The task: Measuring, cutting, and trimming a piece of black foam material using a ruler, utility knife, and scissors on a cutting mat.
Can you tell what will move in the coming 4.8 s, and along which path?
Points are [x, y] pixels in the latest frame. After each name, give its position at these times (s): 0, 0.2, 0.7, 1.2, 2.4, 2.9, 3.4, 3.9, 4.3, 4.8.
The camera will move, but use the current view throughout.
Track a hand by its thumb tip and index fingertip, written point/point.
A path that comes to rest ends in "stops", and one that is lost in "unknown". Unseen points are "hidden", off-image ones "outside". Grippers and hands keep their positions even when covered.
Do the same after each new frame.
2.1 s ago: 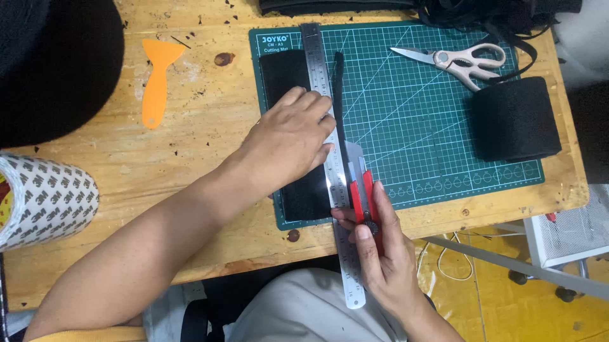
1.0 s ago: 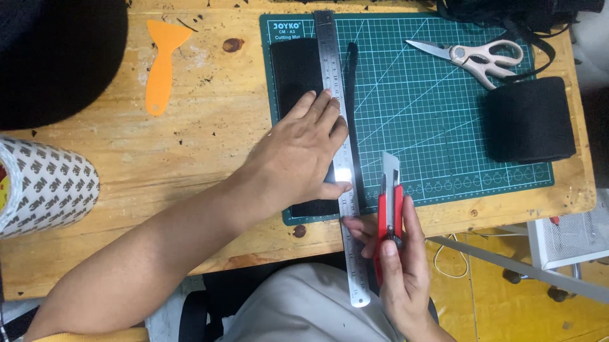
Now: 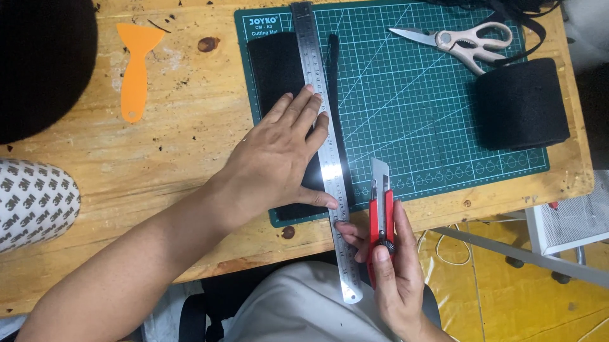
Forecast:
red utility knife: [382, 218] [381, 217] [380, 216] [381, 209] [343, 155] [341, 160] [342, 168] [344, 176] [345, 187] [349, 198]
left hand: [338, 212]/[326, 117] [336, 211]/[327, 117] [345, 194]/[328, 116] [338, 186]/[328, 115] [341, 189]/[329, 113] stops
right hand: [381, 253]/[399, 205] [381, 253]/[399, 205] [379, 252]/[397, 204] [381, 247]/[401, 195] [336, 183]/[352, 136] [333, 188]/[346, 139] [334, 200]/[345, 151] [337, 210]/[346, 159] [339, 222]/[348, 172] [342, 234]/[351, 183]

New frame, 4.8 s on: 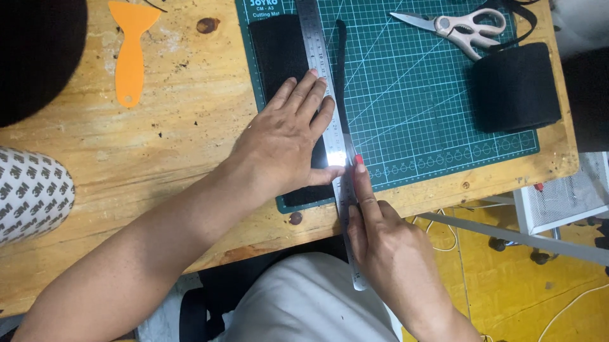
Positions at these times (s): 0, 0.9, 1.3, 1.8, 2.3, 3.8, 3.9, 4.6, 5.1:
red utility knife: [357, 181] [359, 198] [362, 207] [365, 220] [368, 234] [354, 157] [353, 157] [356, 186] [361, 207]
right hand: [351, 216]/[359, 165] [354, 237]/[363, 187] [355, 248]/[365, 199] [358, 260]/[369, 211] [362, 274]/[372, 227] [348, 185]/[360, 138] [349, 187]/[357, 140] [349, 221]/[360, 171] [355, 247]/[364, 198]

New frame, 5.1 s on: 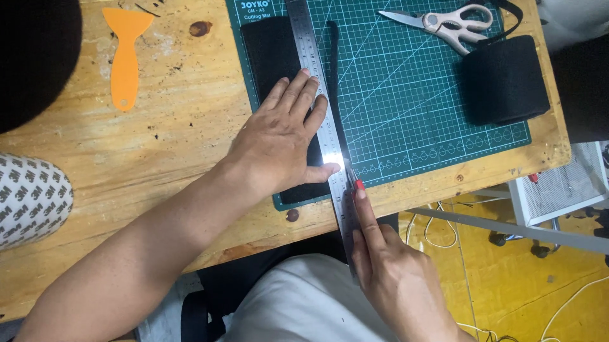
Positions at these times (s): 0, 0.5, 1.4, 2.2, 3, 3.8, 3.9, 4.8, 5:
red utility knife: [358, 202] [363, 219] [396, 223] [352, 157] [348, 157] [363, 189] [370, 180] [345, 143] [345, 148]
right hand: [353, 242]/[361, 193] [361, 260]/[367, 212] [392, 265]/[410, 213] [347, 186]/[357, 137] [346, 188]/[350, 138] [360, 226]/[366, 173] [365, 215]/[374, 164] [341, 172]/[346, 123] [341, 182]/[347, 131]

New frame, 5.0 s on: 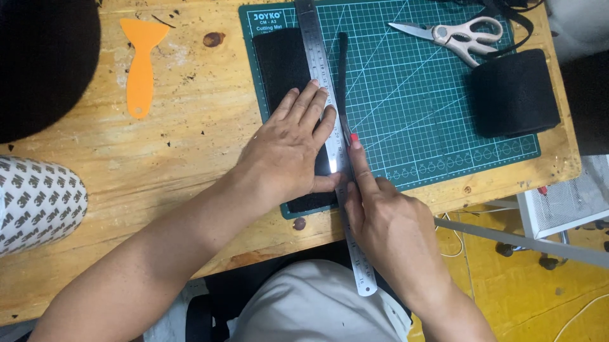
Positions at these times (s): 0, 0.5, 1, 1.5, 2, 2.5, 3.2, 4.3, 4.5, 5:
red utility knife: [352, 159] [360, 189] [358, 156] [353, 155] [359, 182] [391, 117] [384, 135] [355, 156] [356, 162] [374, 176]
right hand: [347, 192]/[354, 142] [355, 224]/[363, 173] [355, 185]/[362, 136] [349, 184]/[354, 136] [356, 216]/[362, 165] [347, 166]/[406, 99] [378, 173]/[399, 123] [347, 193]/[356, 142] [351, 199]/[359, 148] [370, 212]/[379, 159]

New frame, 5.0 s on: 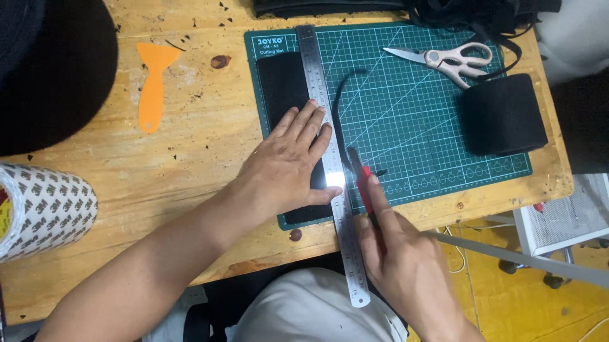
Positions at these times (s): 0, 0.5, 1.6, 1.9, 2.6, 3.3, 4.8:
red utility knife: [365, 192] [348, 167] [357, 202] [395, 174] [346, 115] [385, 128] [431, 95]
steel ruler: [332, 165] [331, 166] [331, 164] [332, 164] [331, 166] [331, 166] [364, 131]
left hand: [343, 194]/[331, 124] [341, 194]/[330, 125] [342, 194]/[331, 125] [343, 193]/[331, 123] [341, 193]/[329, 125] [341, 195]/[330, 126] [286, 98]/[260, 55]
right hand: [362, 226]/[371, 176] [343, 199]/[353, 152] [355, 240]/[364, 194] [386, 210]/[408, 162] [346, 146]/[356, 102] [367, 157]/[401, 113] [426, 210]/[410, 170]

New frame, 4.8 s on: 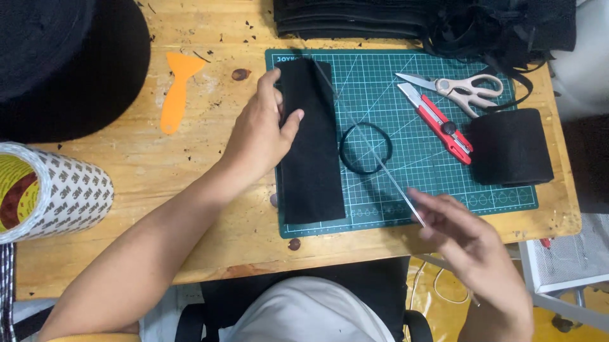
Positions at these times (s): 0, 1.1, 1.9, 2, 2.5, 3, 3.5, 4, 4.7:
steel ruler: [371, 150] [387, 142] stops
black foam sheet: [309, 142] [297, 134] [300, 125] [300, 120] [299, 108] [302, 106] [316, 141] [302, 124] [303, 124]
beige-handled scissors: [449, 87] [449, 87] [446, 86] [441, 82] [456, 65] [379, 117] [398, 122] [398, 182] [357, 219]
left hand: [299, 113]/[278, 72] [284, 75]/[276, 78] [292, 88]/[276, 56] [288, 81]/[297, 60] [282, 77]/[284, 43] [289, 81]/[286, 51] [320, 137]/[328, 115] [302, 122]/[308, 104] [303, 122]/[306, 99]
right hand: [424, 233]/[412, 192] [456, 118]/[465, 90] [444, 90]/[451, 77] [440, 86]/[446, 71] [463, 83]/[446, 64] [350, 138]/[351, 125] [362, 134]/[371, 118] [423, 214]/[379, 175] [378, 270]/[346, 222]

